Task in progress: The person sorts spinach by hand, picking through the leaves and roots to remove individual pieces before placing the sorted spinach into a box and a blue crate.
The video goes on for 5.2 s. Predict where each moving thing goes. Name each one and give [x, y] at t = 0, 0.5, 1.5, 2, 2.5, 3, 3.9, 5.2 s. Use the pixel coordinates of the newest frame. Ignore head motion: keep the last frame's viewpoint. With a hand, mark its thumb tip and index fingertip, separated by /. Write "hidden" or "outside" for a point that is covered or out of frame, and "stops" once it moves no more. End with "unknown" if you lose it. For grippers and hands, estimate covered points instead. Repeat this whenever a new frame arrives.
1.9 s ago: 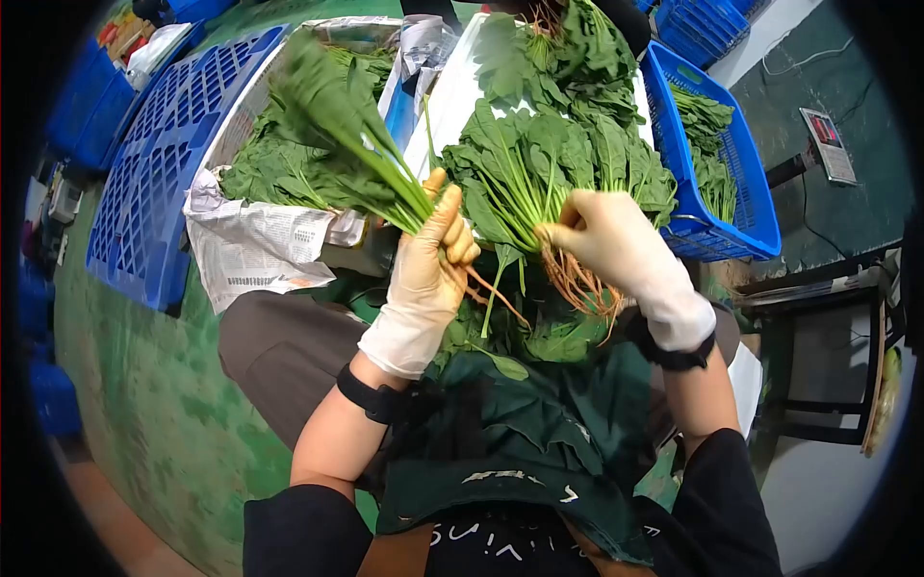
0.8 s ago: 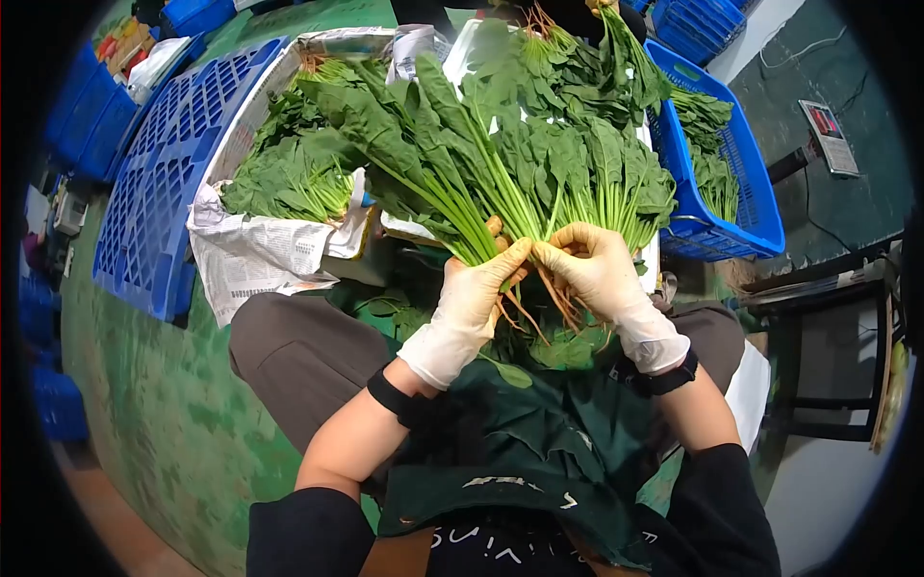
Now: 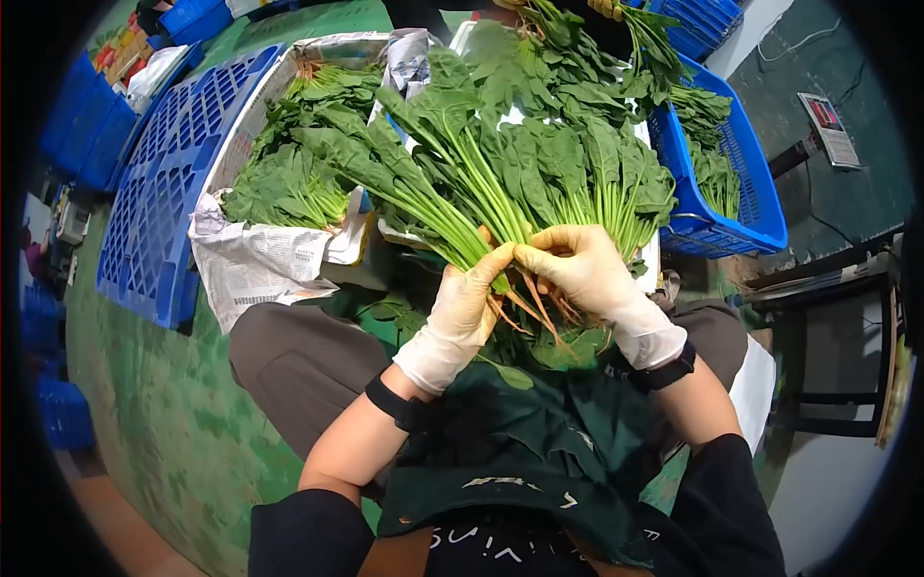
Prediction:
bunch of spinach with roots: [440, 199] [429, 203] [399, 209] [326, 205] [374, 205] [463, 187] [461, 205] [456, 205]
left hand: [503, 247]/[509, 225] [495, 238]/[499, 216] [464, 236]/[471, 211] [392, 206]/[394, 184] [461, 229]/[458, 215] [531, 261]/[526, 243] [516, 264]/[518, 241] [523, 258]/[516, 249]
right hand: [519, 254]/[525, 256] [514, 263]/[521, 255] [501, 244]/[500, 243] [544, 260]/[569, 249] [604, 173]/[606, 180] [544, 280]/[552, 256] [521, 290]/[529, 275] [549, 238]/[561, 245]

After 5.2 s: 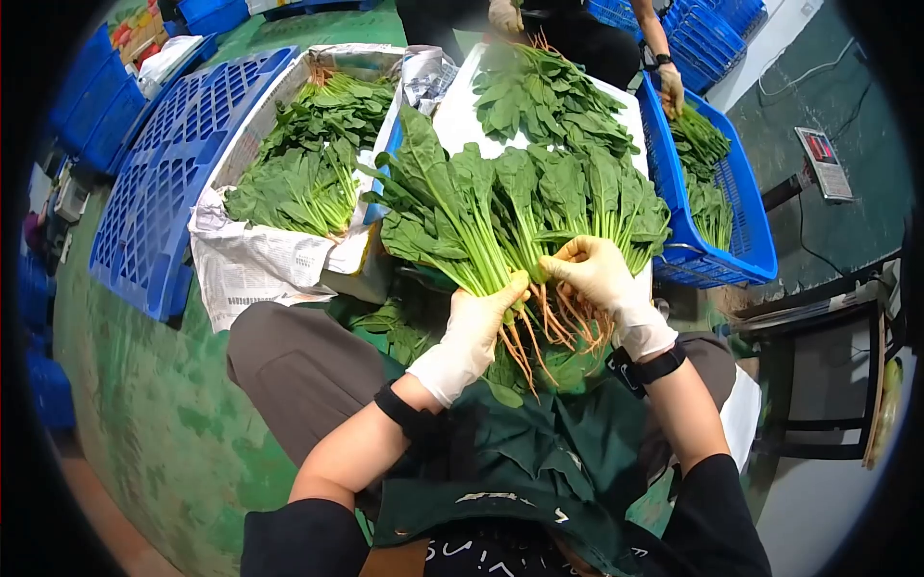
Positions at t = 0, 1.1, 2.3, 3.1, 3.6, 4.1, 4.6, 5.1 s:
bunch of spinach with roots: [462, 224] [507, 215] [475, 218] [467, 221] [495, 218] [486, 217] [469, 217] [503, 221]
left hand: [524, 279]/[517, 270] [537, 285]/[544, 263] [491, 262]/[523, 262] [492, 267]/[509, 258] [522, 284]/[535, 270] [535, 280]/[549, 263] [531, 279]/[531, 260] [553, 299]/[549, 271]
right hand: [549, 262]/[560, 269] [561, 300]/[568, 285] [550, 346]/[562, 354] [635, 237]/[639, 250] [611, 243]/[631, 255] [619, 278]/[581, 278] [573, 299]/[568, 277] [559, 320]/[573, 291]

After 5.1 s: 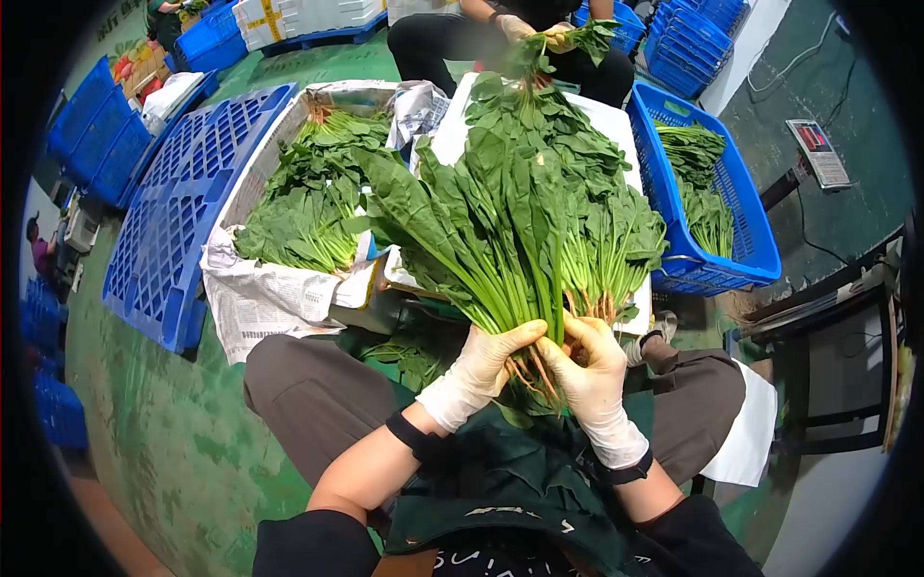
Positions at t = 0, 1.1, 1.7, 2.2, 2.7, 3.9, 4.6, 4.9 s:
bunch of spinach with roots: [491, 252] [545, 245] [713, 274] [729, 159] [704, 210] stops
bunch of spinach with roots: hidden hidden hidden hidden hidden [568, 244] [511, 251] [567, 242]
left hand: [541, 325]/[538, 298] [564, 349]/[562, 314] [532, 315]/[533, 302] [491, 285]/[489, 281] [498, 281]/[500, 275] [567, 284]/[573, 292] [545, 281]/[527, 267] [562, 313]/[542, 277]
right hand: [548, 344]/[561, 315] [505, 352]/[552, 280] [715, 320]/[685, 300] [724, 191]/[740, 188] [696, 204]/[692, 204] [594, 307]/[593, 301] [558, 360]/[566, 358] [560, 294]/[563, 288]

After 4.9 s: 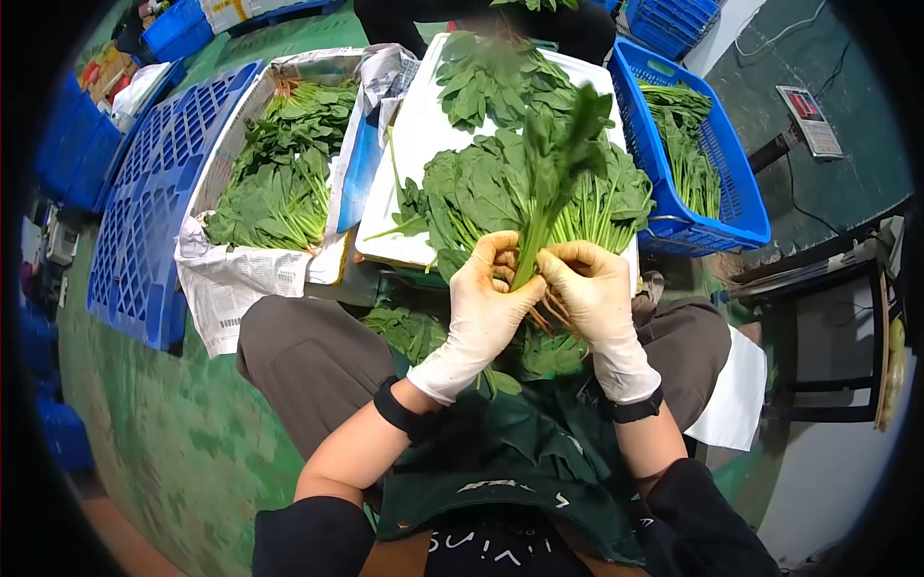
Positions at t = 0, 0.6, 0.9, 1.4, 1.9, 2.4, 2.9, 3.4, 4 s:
bunch of spinach with roots: [546, 202] [466, 187] [452, 211] [422, 190] [467, 221] [481, 234] [494, 225] [512, 223] [496, 217]
left hand: [543, 279]/[520, 240] [503, 235]/[497, 223] [488, 232]/[492, 216] [476, 232]/[484, 220] [519, 248]/[510, 241] [501, 263]/[504, 257] [519, 256]/[529, 259] [550, 283]/[545, 282] [511, 246]/[526, 257]
right hand: [539, 258]/[543, 251] [549, 251]/[555, 262] [535, 262]/[534, 258] [545, 246]/[569, 235] [543, 279]/[552, 266] [641, 247]/[634, 244] [553, 266]/[556, 257] [602, 185]/[590, 137] [588, 246]/[597, 194]

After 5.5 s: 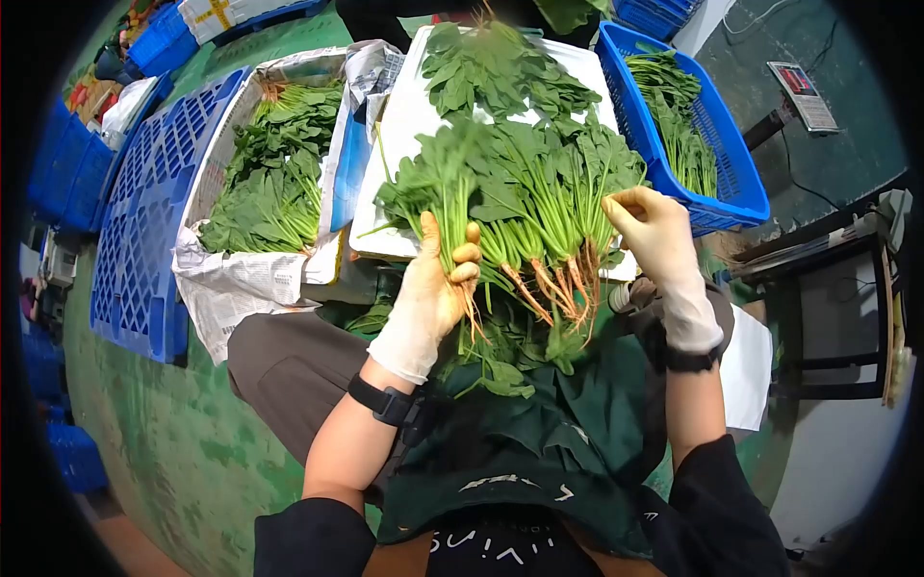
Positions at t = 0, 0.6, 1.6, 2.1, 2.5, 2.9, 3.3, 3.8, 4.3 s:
bunch of spinach with roots: [448, 205] [433, 216] [485, 207] [481, 175] [445, 187] [424, 174] [418, 149] [395, 195] [412, 197]
left hand: [419, 213]/[465, 222] [473, 232]/[477, 225] [491, 250]/[499, 256] [463, 268]/[498, 260] [476, 256]/[476, 248] [427, 259]/[466, 244] [449, 248]/[454, 242] [437, 248]/[448, 220] [447, 246]/[458, 224]
right hand: [600, 213]/[608, 214] [585, 209]/[599, 201] [519, 304]/[528, 293] [509, 296]/[525, 262] [487, 296]/[499, 284] [507, 354]/[524, 346] [485, 277]/[499, 261] [493, 351]/[525, 361] [511, 265]/[513, 265]

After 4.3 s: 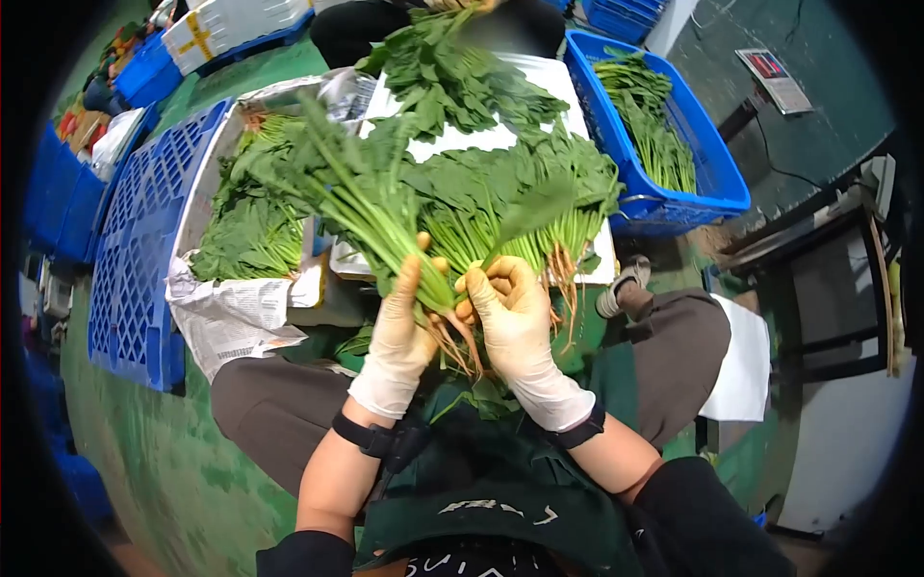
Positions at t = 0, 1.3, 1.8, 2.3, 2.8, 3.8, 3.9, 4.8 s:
bunch of spinach with roots: [378, 216] [384, 194] [386, 229] [391, 217] [377, 219] [389, 209] [374, 211] [401, 223]
left hand: [413, 260]/[425, 239] [463, 271]/[460, 258] [435, 264]/[452, 261] [446, 265]/[454, 257] [456, 271]/[446, 248] [466, 279]/[466, 275] [456, 272]/[457, 265] [456, 279]/[465, 262]
right hand: [473, 273]/[477, 274] [478, 280]/[485, 269] [502, 280]/[493, 297] [470, 288]/[486, 265] [477, 279]/[483, 267] [475, 295]/[486, 282] [479, 287]/[486, 280] [550, 241]/[575, 248]

